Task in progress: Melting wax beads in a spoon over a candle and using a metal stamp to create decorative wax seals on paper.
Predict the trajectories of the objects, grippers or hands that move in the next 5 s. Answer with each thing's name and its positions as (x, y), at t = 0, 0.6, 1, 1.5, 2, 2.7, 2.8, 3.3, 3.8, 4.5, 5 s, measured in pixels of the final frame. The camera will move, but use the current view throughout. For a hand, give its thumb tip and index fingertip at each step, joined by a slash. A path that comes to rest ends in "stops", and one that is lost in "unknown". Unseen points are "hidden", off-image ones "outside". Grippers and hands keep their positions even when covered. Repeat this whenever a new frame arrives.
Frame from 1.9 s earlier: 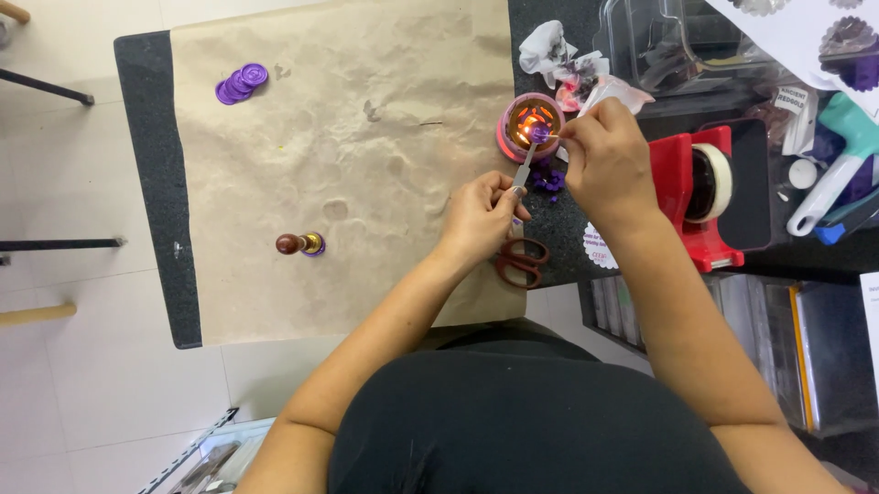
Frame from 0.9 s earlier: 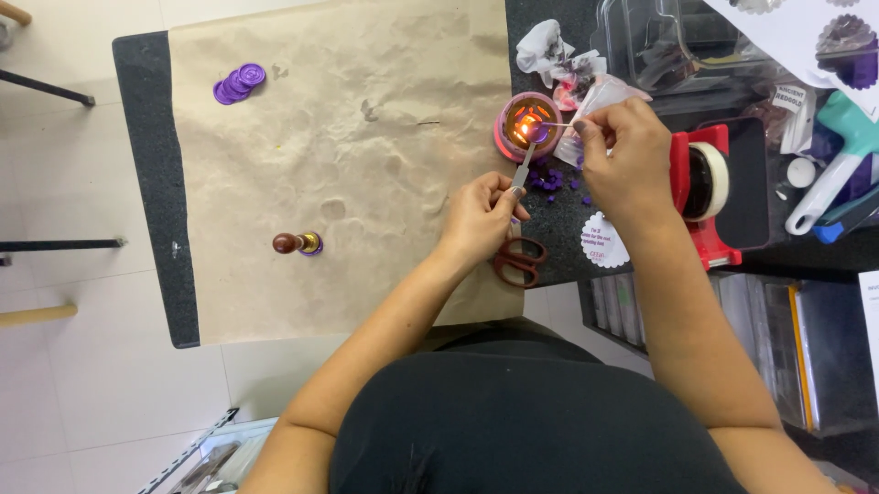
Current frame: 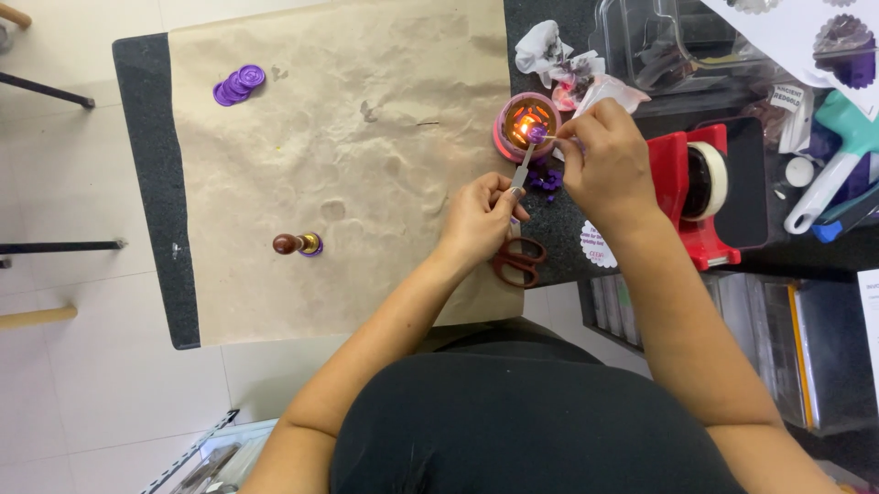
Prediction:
right hand: (556, 137)/(567, 139) (576, 122)/(581, 132) (562, 122)/(580, 135) (550, 139)/(563, 138) (559, 135)/(571, 141) (553, 140)/(560, 140) (557, 144)/(562, 143) (556, 143)/(562, 143) (570, 128)/(577, 130) (559, 134)/(569, 133) (558, 136)/(568, 137)

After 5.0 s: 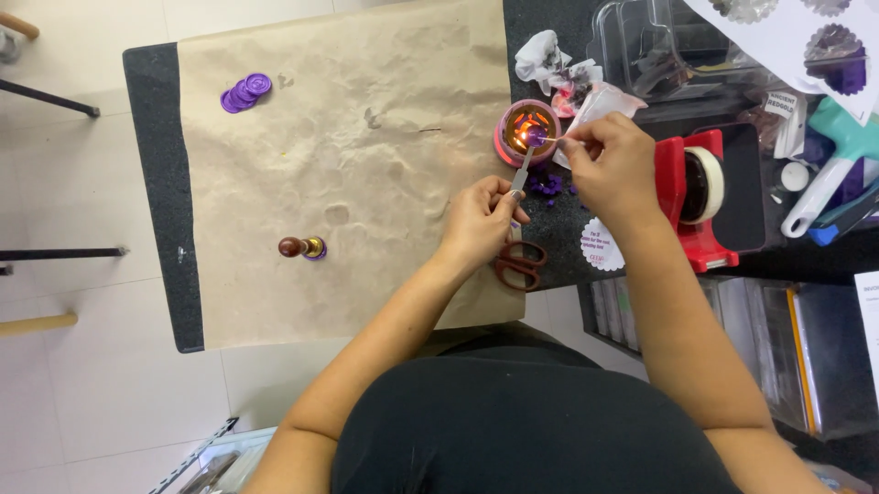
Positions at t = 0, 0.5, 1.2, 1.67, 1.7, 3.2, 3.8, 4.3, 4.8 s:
right hand: (558, 142)/(568, 143) (570, 130)/(567, 148) (571, 137)/(571, 171) (562, 135)/(570, 145) (561, 137)/(570, 144) (567, 137)/(565, 151) (571, 138)/(574, 137) (560, 138)/(565, 133) (568, 143)/(571, 137)

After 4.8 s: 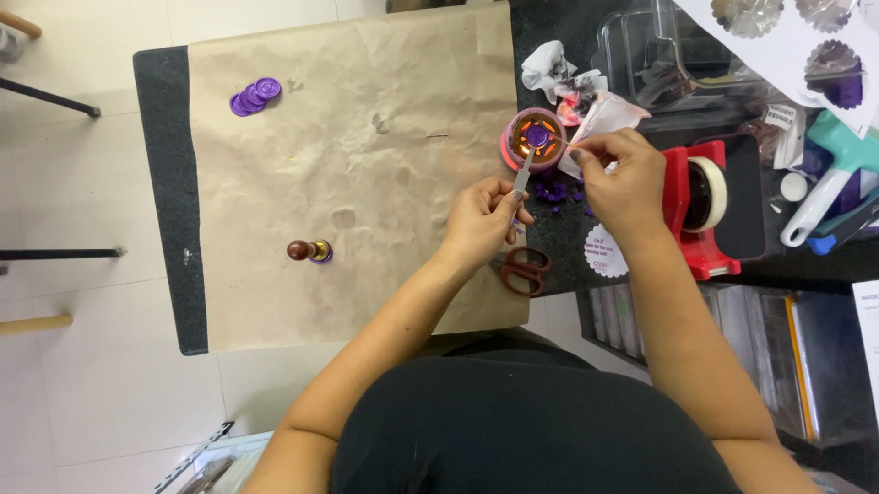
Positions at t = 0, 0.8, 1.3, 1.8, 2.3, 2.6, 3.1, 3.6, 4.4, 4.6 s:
small metal wax melting spoon: (525, 172) (522, 170) (526, 170) (499, 198) (444, 230) (449, 220) (467, 202) stops
wooden cotton swab: (570, 145) (565, 179) (538, 221) (542, 217) (542, 217) (542, 217) hidden hidden hidden hidden
left hand: (517, 195)/(527, 195) (513, 194)/(525, 194) (517, 195)/(527, 197) (488, 228)/(497, 230) (448, 266)/(448, 259) (433, 282)/(420, 256) (454, 258)/(432, 200) (461, 259)/(438, 195) stops
right hand: (574, 151)/(577, 146) (576, 183)/(571, 183) (553, 200)/(546, 196) (494, 219)/(492, 219) (448, 241)/(447, 241) (453, 234)/(455, 234) (475, 207)/(476, 216) stops

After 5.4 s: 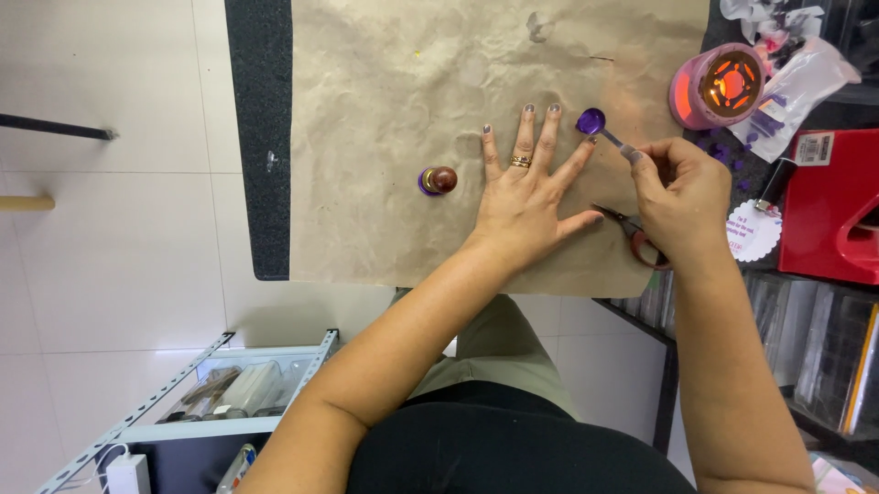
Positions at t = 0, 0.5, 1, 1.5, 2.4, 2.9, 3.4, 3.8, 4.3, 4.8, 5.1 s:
right hand: (633, 152)/(632, 162) (641, 155)/(634, 162) (642, 156)/(635, 163) (643, 158)/(637, 164) (646, 158)/(642, 164) (645, 160)/(642, 166) (646, 160)/(643, 166) (649, 160)/(646, 168) (651, 166)/(648, 167) stops

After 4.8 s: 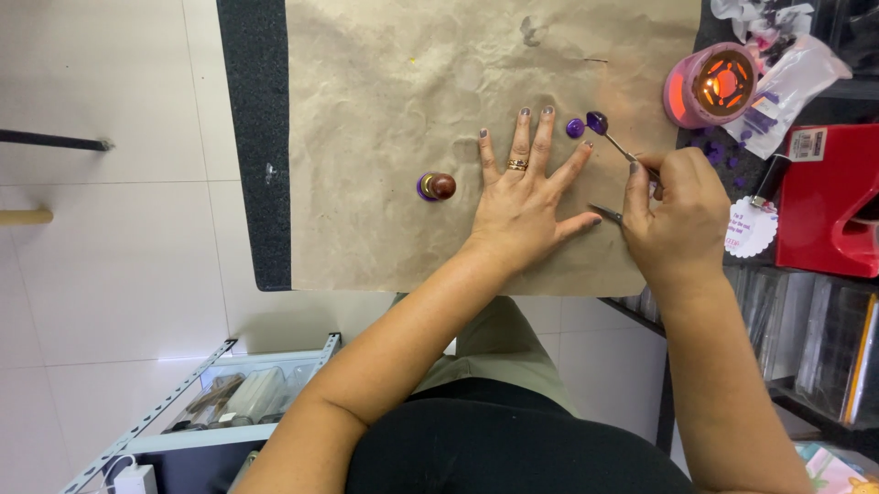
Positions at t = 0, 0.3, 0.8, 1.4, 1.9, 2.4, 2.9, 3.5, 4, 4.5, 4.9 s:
right hand: (643, 166)/(643, 172) (646, 168)/(644, 171) (640, 170)/(633, 166) (633, 170)/(629, 171) (622, 170)/(625, 173) (629, 172)/(628, 175) (629, 173)/(626, 175) (632, 175)/(629, 175) (628, 173)/(625, 173) stops

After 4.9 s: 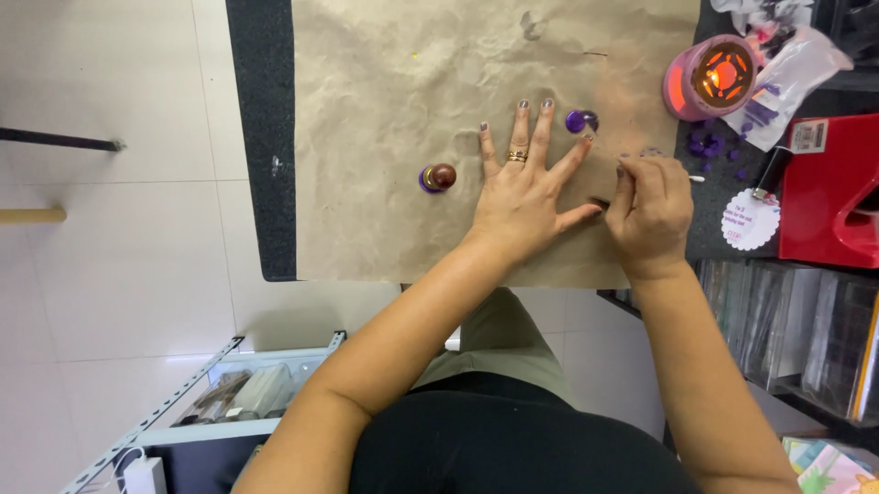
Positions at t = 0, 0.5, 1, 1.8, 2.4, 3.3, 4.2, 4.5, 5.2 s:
small metal wax melting spoon: (611, 150) (614, 148) (615, 148) (617, 146) (612, 147) (793, 46) (741, 119) (706, 125) (693, 129)
right hand: (625, 164)/(623, 165) (630, 166)/(626, 165) (633, 162)/(627, 163) (633, 160)/(627, 160) (627, 157)/(624, 158) (801, 55)/(800, 52) (737, 149)/(753, 117) (705, 146)/(723, 122) (714, 160)/(725, 141)

